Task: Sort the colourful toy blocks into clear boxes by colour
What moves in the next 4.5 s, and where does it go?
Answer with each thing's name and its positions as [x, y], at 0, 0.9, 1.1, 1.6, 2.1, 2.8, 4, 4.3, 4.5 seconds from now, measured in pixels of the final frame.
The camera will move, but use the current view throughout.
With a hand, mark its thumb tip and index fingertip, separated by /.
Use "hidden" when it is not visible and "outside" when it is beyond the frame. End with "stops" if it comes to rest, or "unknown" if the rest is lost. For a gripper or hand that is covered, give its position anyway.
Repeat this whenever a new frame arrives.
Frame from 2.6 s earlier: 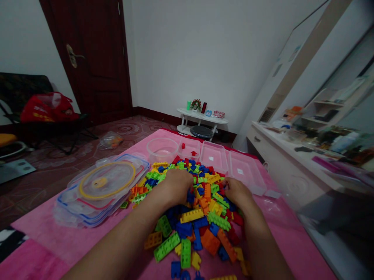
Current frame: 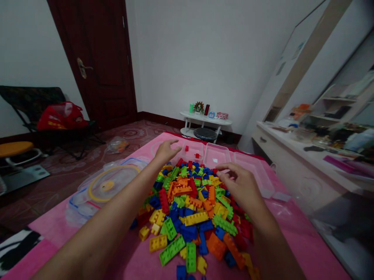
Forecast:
bunch of orange blocks: hidden [209, 179] [209, 173] [206, 177] [219, 155] [213, 157] [212, 156] [215, 158] [213, 159]
left hand: [183, 147]/[180, 142] [177, 188]/[185, 183] [178, 180]/[185, 174] [203, 180]/[201, 183] [183, 169]/[185, 167] [183, 186]/[185, 180] [181, 182]/[185, 180] stops
right hand: [220, 173]/[215, 170] [209, 182]/[210, 182] [205, 178]/[205, 173] [205, 182]/[202, 170] [220, 151]/[224, 150] [217, 170]/[216, 166] [217, 160]/[215, 158] stops

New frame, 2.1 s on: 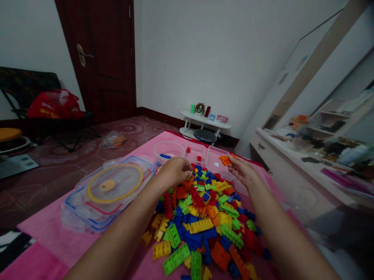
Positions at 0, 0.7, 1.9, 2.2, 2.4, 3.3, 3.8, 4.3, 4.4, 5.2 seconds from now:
bunch of orange blocks: [226, 160] [218, 162] [215, 160] [218, 162] [216, 163] [246, 189] [280, 220] stops
bunch of yellow blocks: hidden hidden hidden hidden hidden hidden [226, 183] [221, 207] [221, 205] [221, 179]
left hand: [189, 174]/[191, 171] [188, 190]/[190, 184] [186, 187]/[190, 184] [185, 185]/[189, 184] [186, 186]/[189, 183] [186, 187]/[189, 185] [190, 188]/[192, 182] [207, 230]/[207, 221] [206, 219]/[205, 218] [219, 183]/[215, 168]
right hand: [228, 157]/[230, 156] [222, 175]/[220, 172] [219, 164]/[217, 162] [221, 164]/[219, 162] [219, 164]/[217, 161] [244, 195]/[234, 184] [225, 190]/[228, 189] [227, 219]/[226, 212] [226, 217]/[225, 209] [219, 186]/[217, 179]

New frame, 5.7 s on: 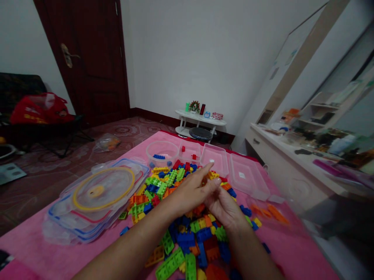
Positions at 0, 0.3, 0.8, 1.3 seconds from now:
bunch of yellow blocks: [215, 177] [217, 164] [212, 160] [211, 159]
left hand: [219, 180]/[214, 163] [199, 160]/[201, 152] [184, 180]/[183, 170] [180, 181]/[186, 172]
right hand: [208, 182]/[209, 181] [217, 163]/[219, 161] [214, 161]/[215, 157] [203, 186]/[199, 177]

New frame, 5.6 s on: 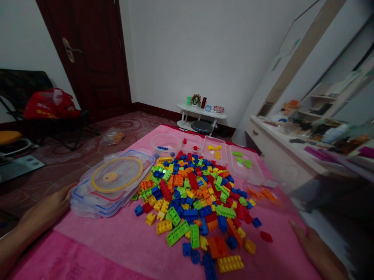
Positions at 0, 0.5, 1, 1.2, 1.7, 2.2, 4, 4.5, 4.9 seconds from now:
bunch of red blocks: hidden hidden hidden [193, 186] [193, 169] [191, 163] [193, 153] [191, 149] [189, 147]

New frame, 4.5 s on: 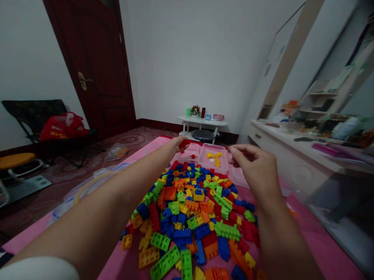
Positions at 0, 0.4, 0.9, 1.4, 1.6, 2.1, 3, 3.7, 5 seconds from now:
small bunch of yellow blocks: hidden hidden hidden [195, 193] [193, 193] [186, 202] [210, 181] [210, 179] [207, 159]
right hand: [230, 148]/[229, 149] [227, 149]/[226, 150] [197, 176]/[193, 172] [193, 198]/[191, 186] [195, 198]/[194, 184] [187, 206]/[186, 201] [208, 181]/[208, 181] [203, 183]/[204, 183] [213, 155]/[215, 151]

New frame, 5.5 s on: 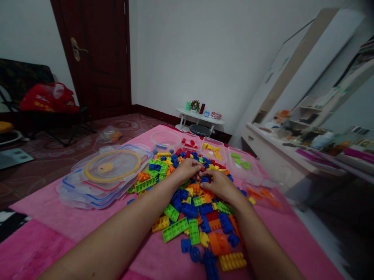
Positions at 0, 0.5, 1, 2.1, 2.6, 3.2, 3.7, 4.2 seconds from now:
small bunch of blue blocks: [205, 180] hidden hidden [206, 166] [203, 171] [176, 132] hidden hidden
left hand: [200, 168]/[205, 168] [222, 209]/[229, 207] [225, 209]/[235, 200] [207, 156]/[210, 162] [210, 159]/[214, 165] [182, 127]/[183, 129] [179, 144]/[182, 140] [161, 175]/[172, 172]
right hand: [203, 184]/[200, 176] [221, 169]/[220, 166] [225, 167]/[224, 164] [220, 164]/[216, 158] [211, 167]/[208, 160] [225, 160]/[223, 157] [214, 170]/[208, 164] [207, 176]/[202, 170]

